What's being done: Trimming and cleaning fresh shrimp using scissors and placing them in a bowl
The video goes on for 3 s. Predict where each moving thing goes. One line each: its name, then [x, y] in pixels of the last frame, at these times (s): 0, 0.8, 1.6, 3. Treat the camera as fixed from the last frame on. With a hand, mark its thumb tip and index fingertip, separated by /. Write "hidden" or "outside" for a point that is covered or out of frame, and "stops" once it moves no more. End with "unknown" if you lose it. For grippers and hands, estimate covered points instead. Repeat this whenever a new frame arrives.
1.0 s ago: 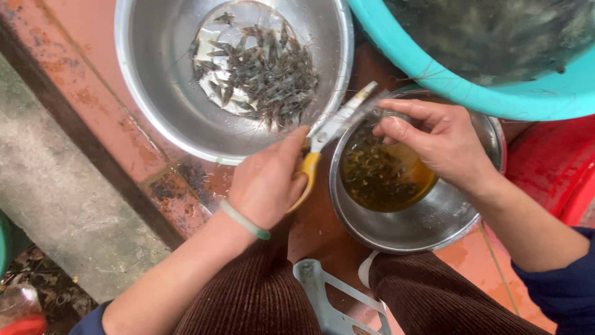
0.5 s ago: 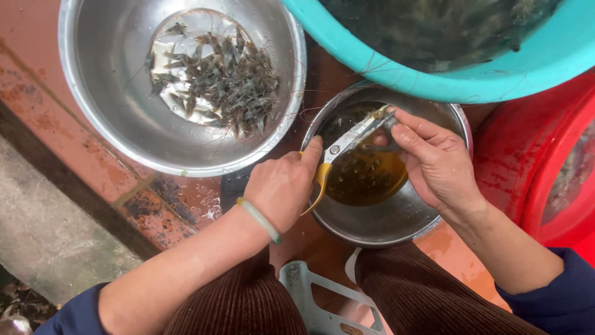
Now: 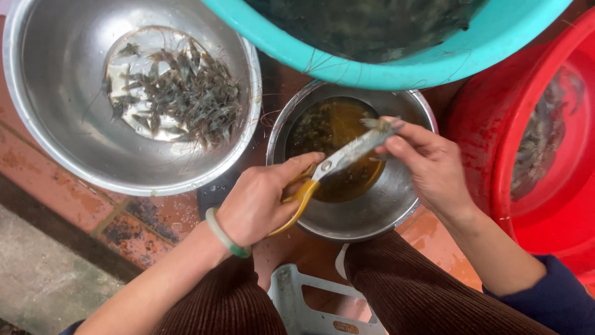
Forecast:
yellow-handled scissors: [324, 168] [287, 182] [282, 140] [162, 151]
small grey shrimp: hidden [378, 10] [341, 71] hidden
left hand: [302, 192]/[320, 154] [252, 194]/[276, 163] [280, 166]/[297, 140] [153, 168]/[142, 149]
right hand: [393, 141]/[395, 118] [383, 23]/[384, 7] [349, 118]/[353, 83] [278, 96]/[284, 84]

